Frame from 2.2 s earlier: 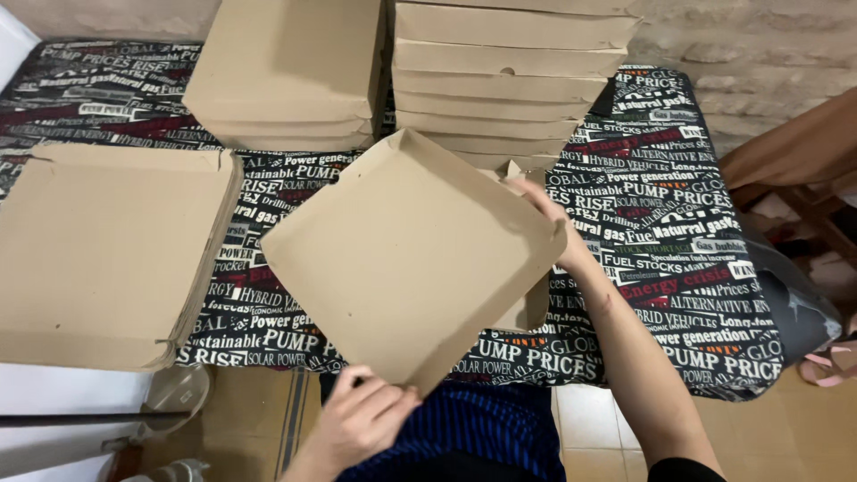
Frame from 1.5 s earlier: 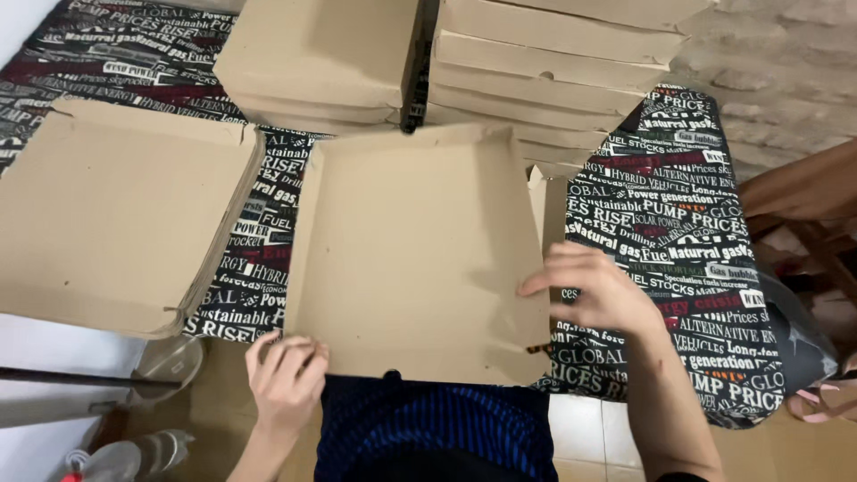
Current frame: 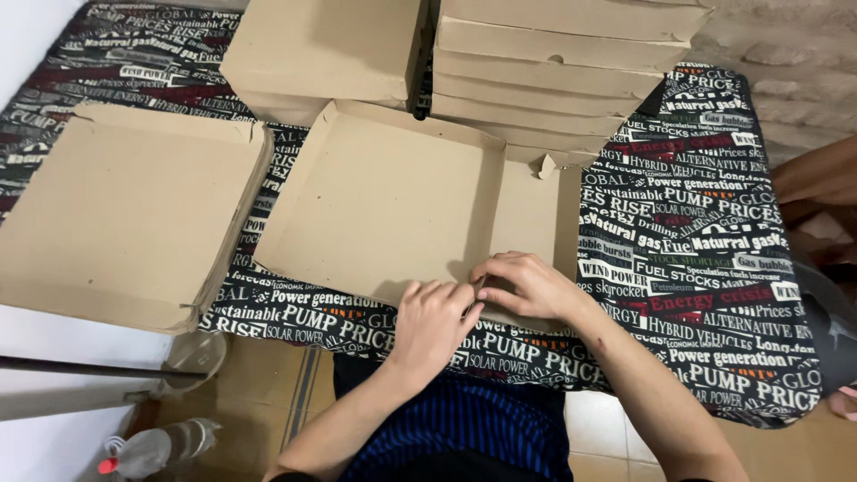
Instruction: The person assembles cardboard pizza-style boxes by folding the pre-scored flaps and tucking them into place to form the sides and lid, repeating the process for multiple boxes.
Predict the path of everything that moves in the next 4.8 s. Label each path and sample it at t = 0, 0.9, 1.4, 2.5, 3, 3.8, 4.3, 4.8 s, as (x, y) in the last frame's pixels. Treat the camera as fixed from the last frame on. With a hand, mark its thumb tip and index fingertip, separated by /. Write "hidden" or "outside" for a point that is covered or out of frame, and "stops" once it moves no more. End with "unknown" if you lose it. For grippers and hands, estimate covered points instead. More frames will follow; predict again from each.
brown cardboard box lid: (382, 208) (442, 172) (519, 141) (481, 191) (474, 212) (476, 220) (491, 172) (487, 183)
brown cardboard box base tray: (533, 221) (533, 221) (533, 221) (533, 221) (533, 221) (460, 329) (486, 89) (478, 103)
left hand: (486, 306)/(465, 309) (312, 241)/(255, 177) (406, 145)/(392, 109) (397, 162)/(385, 148) (389, 176)/(374, 199) (401, 184)/(388, 201) (352, 190)/(327, 147) (333, 182)/(330, 109)
right hand: (476, 295)/(473, 283) (552, 241)/(549, 240) (637, 187)/(626, 215) (591, 190)/(579, 187) (565, 229)/(575, 248) (563, 222)/(569, 229) (578, 223)/(607, 189) (597, 227)/(615, 152)

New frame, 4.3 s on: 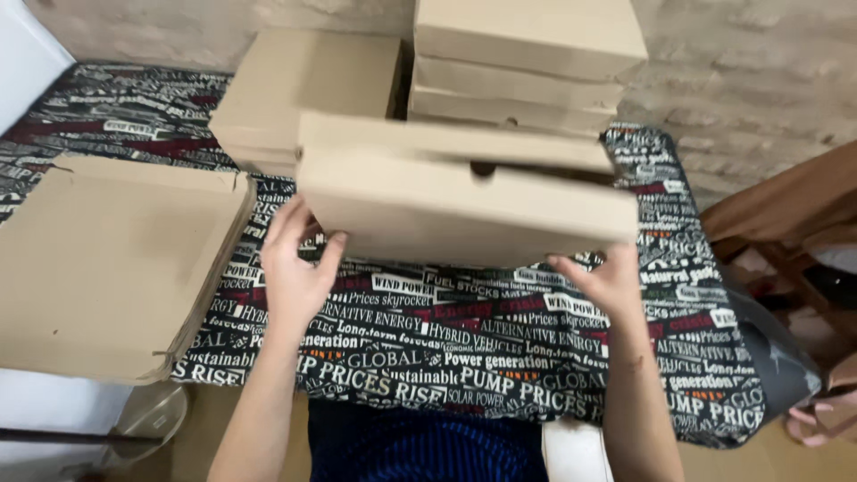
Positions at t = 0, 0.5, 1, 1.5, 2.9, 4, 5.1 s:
brown cardboard box lid: (466, 214) (463, 223) (474, 210) (480, 213) (464, 276) (436, 300) (443, 260)
brown cardboard box base tray: (462, 145) (455, 157) (472, 144) (476, 148) (451, 369) (451, 369) (441, 345)
left hand: (340, 232)/(318, 193) (329, 222)/(325, 160) (347, 165)/(353, 138) (351, 152)/(352, 123) (364, 332)/(335, 285) (366, 369)/(351, 323) (381, 327)/(346, 296)
right hand: (544, 258)/(567, 228) (561, 260)/(570, 196) (569, 179)/(621, 161) (552, 160)/(577, 153) (561, 332)/(567, 280) (501, 395)/(519, 342) (526, 358)/(536, 320)

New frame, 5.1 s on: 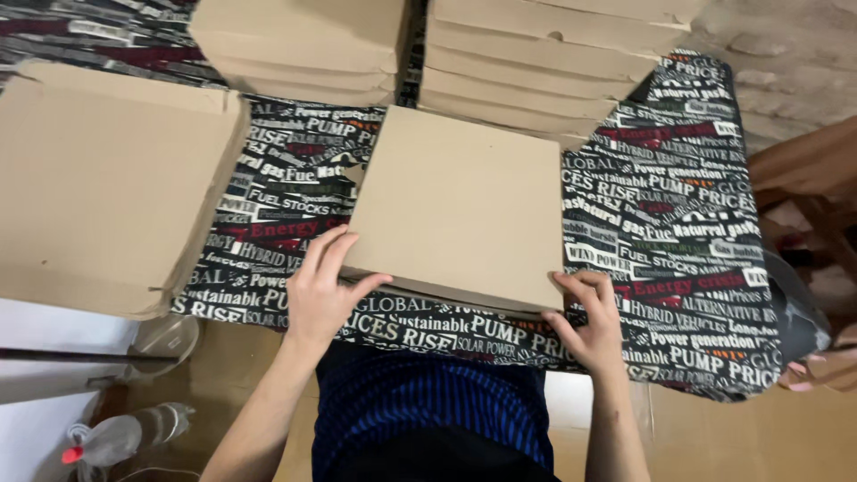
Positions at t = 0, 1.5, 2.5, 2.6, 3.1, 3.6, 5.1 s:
brown cardboard box base tray: (455, 295) (431, 286) (429, 289) (429, 290) (420, 284) (411, 285) (449, 219)
left hand: (392, 274)/(356, 240) (536, 297)/(568, 295) (558, 297)/(567, 282) (557, 296)/(568, 284) (554, 299)/(552, 295) (529, 306)/(567, 285) (496, 317)/(516, 286)
right hand: (542, 310)/(557, 273) (552, 307)/(555, 273) (542, 312)/(558, 265) (541, 311)/(558, 263) (540, 312)/(560, 265) (545, 307)/(555, 269) (524, 290)/(553, 236)

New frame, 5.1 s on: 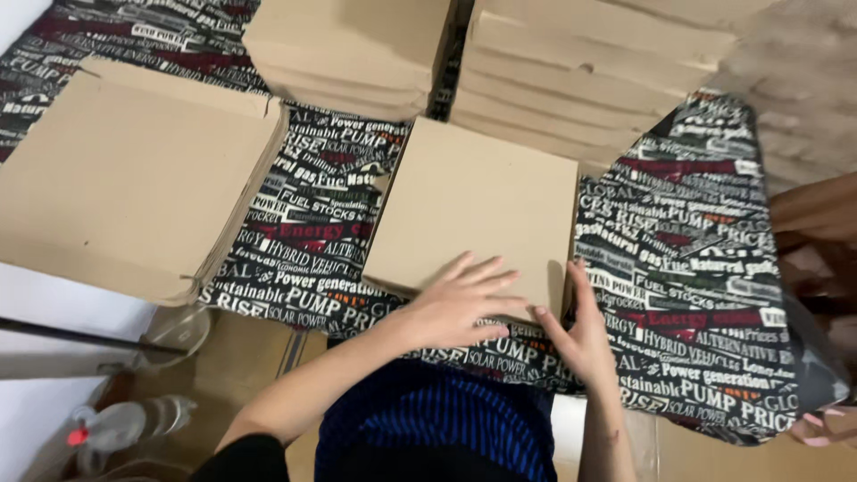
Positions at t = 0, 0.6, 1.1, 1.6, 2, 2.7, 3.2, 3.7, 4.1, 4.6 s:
brown cardboard box lid: (475, 214) (484, 211) (495, 161) (287, 203) (319, 99) (323, 68) (312, 47) outside outside outside
brown cardboard box base tray: (469, 234) (481, 226) (492, 175) (294, 228) (322, 127) (328, 96) (321, 74) (344, 30) (353, 4) (360, 13)
left hand: (509, 333)/(531, 305) (420, 272)/(375, 209) (392, 217)/(350, 167) (268, 367)/(236, 255) (305, 164)/(264, 151) (190, 188)/(231, 171) (270, 146)/(225, 110) (394, 111)/(358, 79) (402, 68)/(391, 13) (323, 171)/(310, 159)
right hand: (537, 309)/(570, 259) (532, 315)/(588, 270) (549, 220)/(569, 182) (445, 220)/(436, 199) (434, 124)/(416, 105) (433, 144)/(423, 100) (442, 137)/(465, 83) (414, 182)/(412, 165) stops

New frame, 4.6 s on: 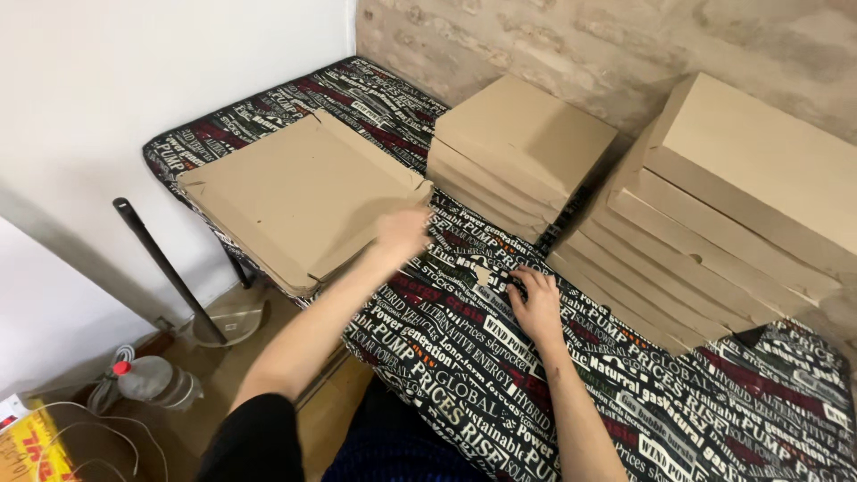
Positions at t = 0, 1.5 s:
left hand: (433, 244)/(427, 232) (357, 238)/(358, 235)

